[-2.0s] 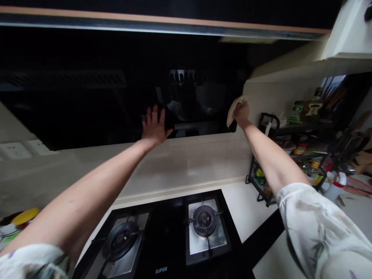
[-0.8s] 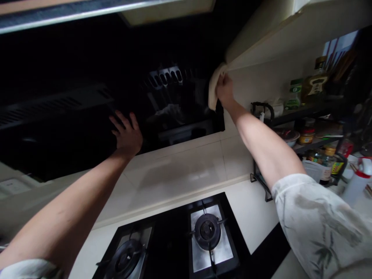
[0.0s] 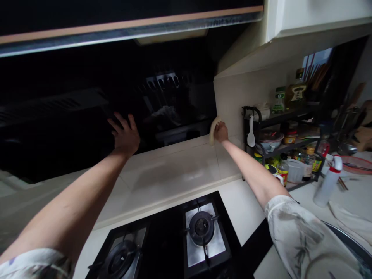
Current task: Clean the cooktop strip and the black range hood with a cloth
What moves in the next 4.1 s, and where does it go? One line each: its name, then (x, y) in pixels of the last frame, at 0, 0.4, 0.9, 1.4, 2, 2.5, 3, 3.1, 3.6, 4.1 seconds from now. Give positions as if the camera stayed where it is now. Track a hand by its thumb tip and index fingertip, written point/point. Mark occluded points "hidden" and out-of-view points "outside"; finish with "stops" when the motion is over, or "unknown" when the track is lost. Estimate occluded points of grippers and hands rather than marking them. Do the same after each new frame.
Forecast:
beige cleaning cloth: (212, 135) (214, 155) (257, 198) (244, 233) outside (283, 203) (272, 220) (268, 225) (289, 202) (298, 205)
long black grease tray strip: (243, 261) (243, 261) (243, 261) outside outside outside (232, 277) (231, 278) (231, 277) (236, 274)
left hand: (133, 130)/(129, 115) (136, 141)/(129, 120) (178, 275)/(183, 243) outside outside outside outside outside outside outside

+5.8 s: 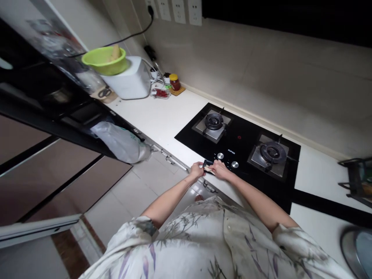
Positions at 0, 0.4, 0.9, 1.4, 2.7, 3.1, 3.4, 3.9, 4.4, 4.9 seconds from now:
beige cleaning cloth: (209, 168) (210, 169) (214, 167) (223, 175) (230, 171) (286, 191) (297, 192) (286, 189) (281, 179) (287, 182)
long black grease tray strip: (279, 194) (283, 194) (283, 194) (289, 196) (265, 186) (263, 185) (263, 185) (259, 184) (248, 176) (230, 168)
left hand: (204, 169)/(204, 164) (204, 170)/(204, 164) (205, 168)/(204, 163) (205, 167)/(203, 163) (202, 168)/(201, 163) (200, 167)/(200, 163) (227, 176)/(229, 167) (229, 178)/(237, 173) (232, 177)/(232, 179) (213, 168)/(215, 171)
right hand: (209, 171)/(208, 169) (215, 171)/(208, 166) (219, 169)/(211, 163) (218, 173)/(206, 169) (231, 183)/(227, 174) (290, 204)/(283, 193) (298, 204)/(290, 197) (290, 200)/(280, 196) (284, 190)/(274, 185) (283, 194)/(282, 189)

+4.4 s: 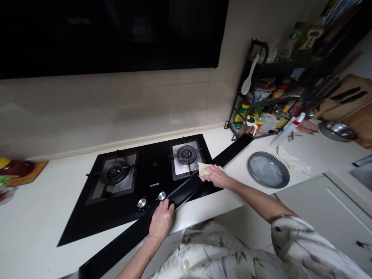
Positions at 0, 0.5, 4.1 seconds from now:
long black grease tray strip: (181, 194) (161, 205) (134, 89)
left hand: (168, 211)/(172, 211) (145, 223)/(153, 221) (81, 92)/(81, 86)

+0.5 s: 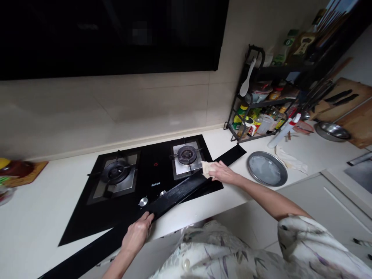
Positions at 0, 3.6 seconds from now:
long black grease tray strip: (162, 204) (136, 90)
left hand: (146, 222)/(154, 220) (84, 93)/(84, 87)

